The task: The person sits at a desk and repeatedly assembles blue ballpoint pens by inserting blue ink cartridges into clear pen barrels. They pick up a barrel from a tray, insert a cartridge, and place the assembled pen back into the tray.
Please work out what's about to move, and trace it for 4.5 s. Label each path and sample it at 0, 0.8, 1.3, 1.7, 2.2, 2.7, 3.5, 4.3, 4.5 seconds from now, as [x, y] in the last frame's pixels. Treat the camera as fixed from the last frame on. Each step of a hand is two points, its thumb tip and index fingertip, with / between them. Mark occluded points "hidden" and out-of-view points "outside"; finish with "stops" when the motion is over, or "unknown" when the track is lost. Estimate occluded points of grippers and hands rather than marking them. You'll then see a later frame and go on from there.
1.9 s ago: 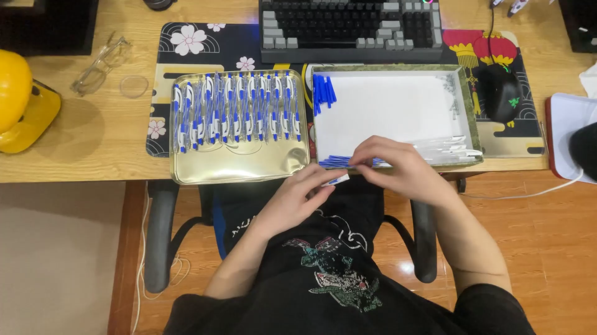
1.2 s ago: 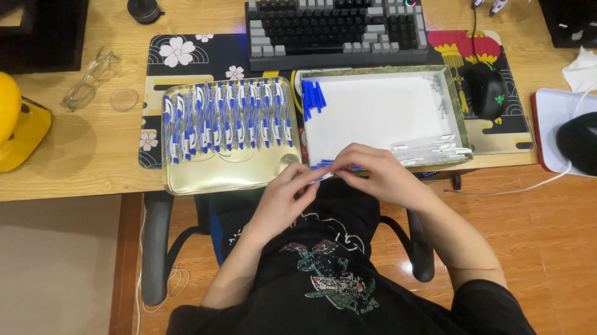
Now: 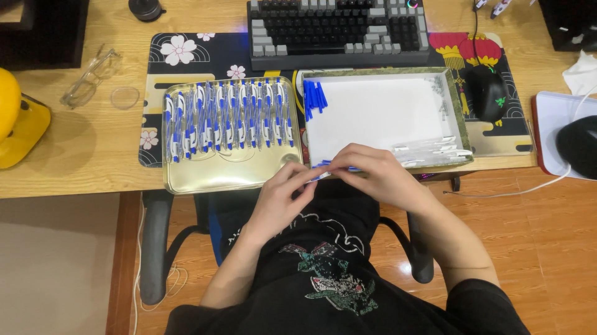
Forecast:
clear pen barrel with white clip: [315, 179] [312, 179] [304, 174] [306, 172] [300, 185] [283, 179] [286, 174] stops
thin blue ink cartridge: hidden [339, 167] [345, 147] [349, 159] [340, 166] [326, 164] hidden hidden hidden
left hand: [315, 184]/[326, 170] [315, 186]/[317, 174] [309, 180]/[311, 168] [303, 173]/[318, 160] [315, 184]/[321, 178] [300, 172]/[300, 167] [304, 170]/[301, 164] [310, 174]/[308, 167] [310, 173]/[307, 167]
right hand: [336, 175]/[325, 168] [336, 169]/[338, 162] [339, 148]/[330, 141] [352, 165]/[337, 151] [365, 150]/[368, 142] [356, 158]/[358, 152] [329, 112]/[317, 87] [339, 116]/[326, 92] [346, 116]/[335, 95]

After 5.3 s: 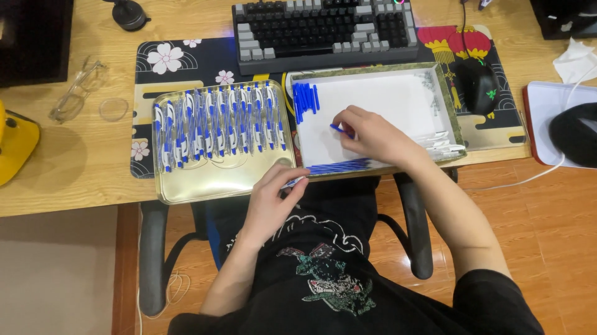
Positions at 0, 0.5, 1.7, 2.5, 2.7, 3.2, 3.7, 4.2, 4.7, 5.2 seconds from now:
clear pen barrel with white clip: [290, 184] [293, 188] [294, 189] [288, 189] [288, 190] [303, 200] [326, 216] [314, 211] [279, 192] [266, 194]
short blue pen plunger: [340, 130] [317, 171] [322, 177] [308, 178] [311, 179] [331, 195] [353, 217] [343, 210] [290, 185] [268, 181]
left hand: [307, 181]/[309, 173] [310, 184]/[311, 177] [311, 185]/[311, 179] [301, 184]/[300, 179] [303, 186]/[305, 181] [318, 202]/[323, 200] [340, 220]/[344, 214] [333, 213]/[334, 214] [287, 191]/[292, 187] [267, 186]/[273, 187]
right hand: [344, 136]/[336, 125] [320, 172]/[318, 170] [315, 187]/[314, 178] [468, 89]/[495, 66] [468, 83]/[490, 61] [473, 88]/[494, 64] stops

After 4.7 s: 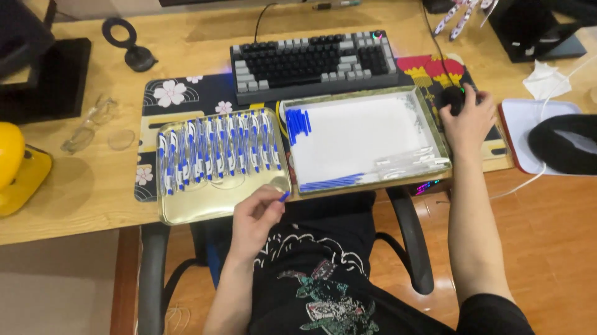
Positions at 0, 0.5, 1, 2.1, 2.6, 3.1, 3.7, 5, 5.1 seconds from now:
clear pen barrel with white clip: [274, 204] [262, 205] [267, 204] [279, 211] [275, 213] [280, 212] [283, 213] [281, 210] [279, 209]
short blue pen plunger: [285, 196] [264, 193] [268, 189] [277, 188] [251, 201] [248, 192] [252, 192] [251, 190] [249, 189]
left hand: [281, 202]/[286, 199] [263, 197]/[269, 199] [269, 194]/[275, 191] [281, 196]/[286, 184] [235, 195]/[264, 222] [244, 180]/[255, 210] [256, 184]/[262, 195] [252, 183]/[261, 185] [243, 184]/[262, 186]

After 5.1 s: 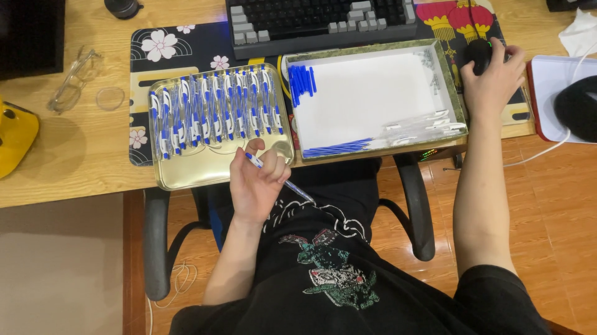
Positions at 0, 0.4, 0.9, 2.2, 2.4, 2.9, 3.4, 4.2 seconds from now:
clear pen barrel with white clip: [281, 178] [233, 163] [169, 130] [176, 124] [174, 121] hidden hidden hidden
short blue pen plunger: [248, 155] [197, 143] [145, 159] hidden hidden hidden hidden hidden
black computer mouse: [477, 57] [478, 57] [470, 57] [477, 59] [480, 59] [481, 72] stops
clear pen barrel with white clip: hidden hidden hidden hidden hidden hidden [403, 124] [415, 81]
left hand: [242, 150]/[263, 152] [205, 148]/[216, 138] [162, 141]/[152, 141] [181, 128]/[168, 124] [175, 128]/[168, 125] [242, 146]/[246, 137] [250, 149]/[257, 141] [257, 152]/[264, 144]
right hand: [473, 63]/[493, 41] [473, 61]/[492, 38] [473, 58]/[473, 75] [473, 63]/[484, 59] [484, 57]/[491, 65] [384, 134]/[386, 122] [389, 123]/[387, 125] [417, 53]/[420, 57]

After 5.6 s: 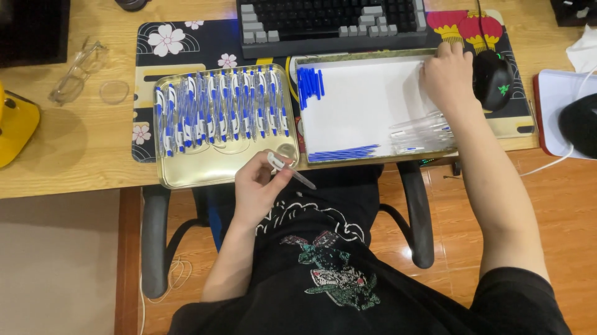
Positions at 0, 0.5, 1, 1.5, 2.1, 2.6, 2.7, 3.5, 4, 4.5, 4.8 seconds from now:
clear pen barrel with white clip: [291, 171] [305, 169] [313, 167] [313, 165] [309, 164] [309, 165] [309, 165] [312, 165] [298, 163] [297, 166] [290, 164]
thin blue ink cartridge: hidden hidden hidden hidden hidden hidden hidden [344, 150] [337, 140] [342, 149] [332, 155]
left hand: [291, 169]/[289, 162] [311, 178]/[315, 156] [314, 172]/[323, 153] [312, 169]/[320, 152] [307, 168]/[316, 152] [308, 169]/[318, 154] [309, 169]/[318, 155] [311, 172]/[320, 156] [307, 168]/[310, 155] [310, 169]/[307, 162] [306, 165]/[302, 159]
right hand: [427, 65]/[436, 72] [364, 109]/[362, 104] [327, 161]/[323, 158] [331, 156]/[328, 153] [329, 159]/[328, 157] [327, 161]/[326, 157] [326, 161]/[327, 159] [344, 152]/[348, 147] [345, 145]/[343, 140] [335, 157]/[337, 155] [332, 161]/[329, 158]

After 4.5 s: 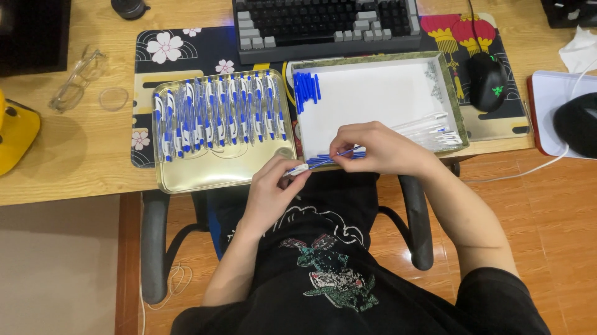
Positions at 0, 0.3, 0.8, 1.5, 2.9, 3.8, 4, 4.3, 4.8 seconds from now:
clear pen barrel with white clip: [296, 171] [289, 169] [280, 165] [281, 174] [288, 171] [289, 178] stops
short blue pen plunger: hidden hidden hidden hidden [331, 84] [347, 103] [328, 135] [310, 155] [312, 165]
left hand: [308, 174]/[306, 167] [305, 170]/[300, 164] [290, 163]/[291, 148] [300, 168]/[301, 164] [304, 171]/[301, 164] [307, 174]/[308, 168] stops
right hand: [332, 161]/[334, 159] [330, 166]/[327, 162] [329, 162]/[325, 155] [334, 151]/[330, 148] [352, 119]/[326, 93] [350, 109]/[345, 103] [335, 125]/[328, 121] [326, 154]/[320, 149] [325, 161]/[318, 157]

